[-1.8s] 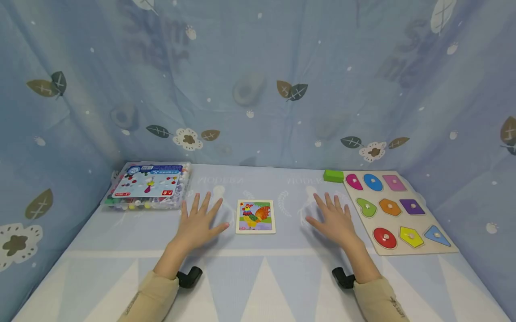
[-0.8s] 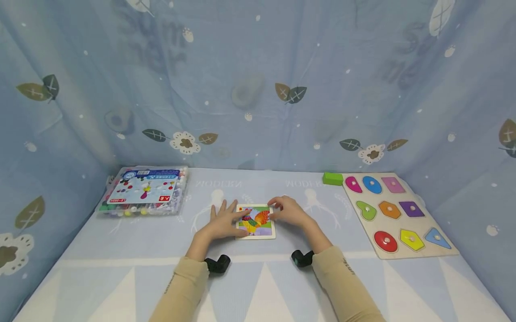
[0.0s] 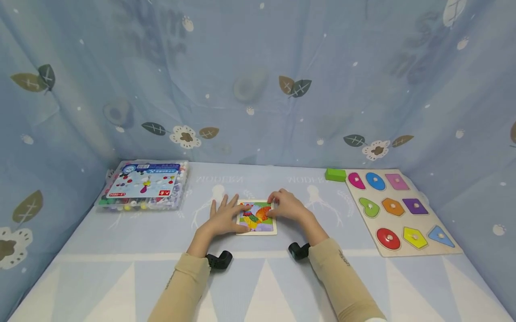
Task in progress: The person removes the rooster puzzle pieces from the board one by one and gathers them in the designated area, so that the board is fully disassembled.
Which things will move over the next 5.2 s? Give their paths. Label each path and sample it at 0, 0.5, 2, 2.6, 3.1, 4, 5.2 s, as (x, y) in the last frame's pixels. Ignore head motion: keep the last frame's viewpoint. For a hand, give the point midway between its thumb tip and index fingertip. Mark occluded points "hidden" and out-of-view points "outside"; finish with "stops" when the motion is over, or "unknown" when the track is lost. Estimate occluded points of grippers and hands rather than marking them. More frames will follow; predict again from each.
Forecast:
green and orange rooster tail puzzle piece: (267, 207) (266, 208) (286, 201) (302, 201) (317, 199) (336, 201) (342, 205)
right hand: (265, 210) (266, 211) (286, 198) (303, 197) (318, 196) (338, 198) (347, 203)

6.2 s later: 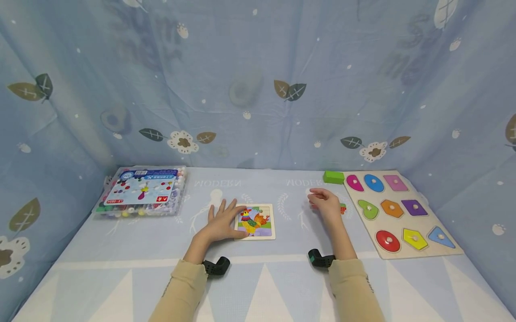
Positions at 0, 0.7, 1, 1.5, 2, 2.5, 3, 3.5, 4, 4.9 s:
light blue and green puzzle piece with red tab: (256, 210) (256, 210) (256, 210) (256, 210) (256, 210) (255, 210) (255, 209) (256, 209) (262, 202) (292, 201)
right hand: (308, 193) (287, 196) (278, 198) (264, 203) (259, 214) (258, 212) (256, 210) (256, 210) (264, 202) (295, 199)

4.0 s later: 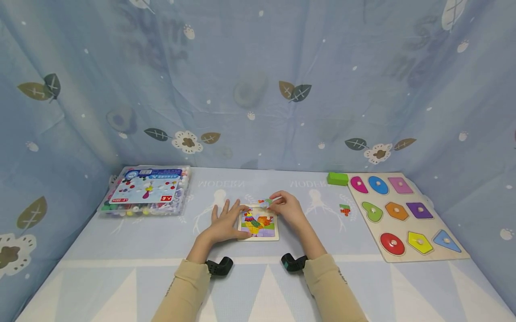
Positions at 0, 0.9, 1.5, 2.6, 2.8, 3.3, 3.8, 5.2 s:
light blue and green puzzle piece with red tab: (265, 203) (295, 202) (306, 202) (325, 206) (327, 207) (332, 208) (331, 207) hidden
right hand: (268, 203) (298, 200) (309, 199) (329, 204) (332, 205) (336, 206) (337, 207) (317, 199)

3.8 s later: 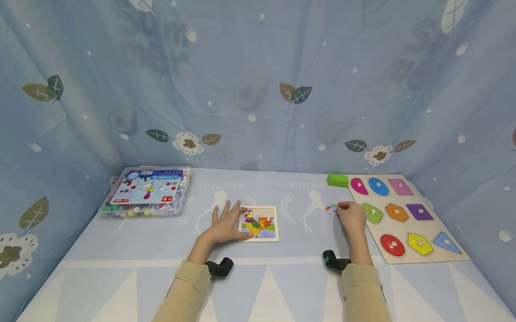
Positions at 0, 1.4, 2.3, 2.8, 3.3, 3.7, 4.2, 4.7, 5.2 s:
right hand: (337, 208) (317, 200) (291, 200) (276, 202) (265, 203) (259, 205) (252, 211) (249, 217) (248, 213)

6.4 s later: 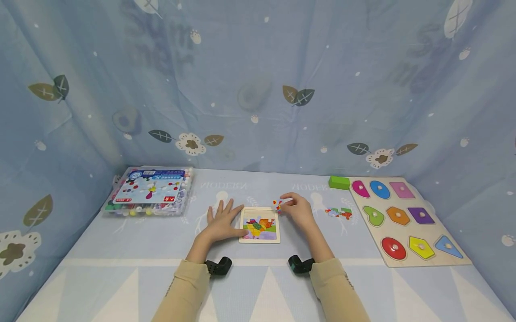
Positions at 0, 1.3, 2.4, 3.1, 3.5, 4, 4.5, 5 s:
rooster head puzzle piece: (277, 206) (311, 206) (319, 210) hidden hidden (320, 211) stops
right hand: (279, 203) (314, 203) (321, 206) (301, 203) (292, 204) (279, 210) (270, 224) (270, 224)

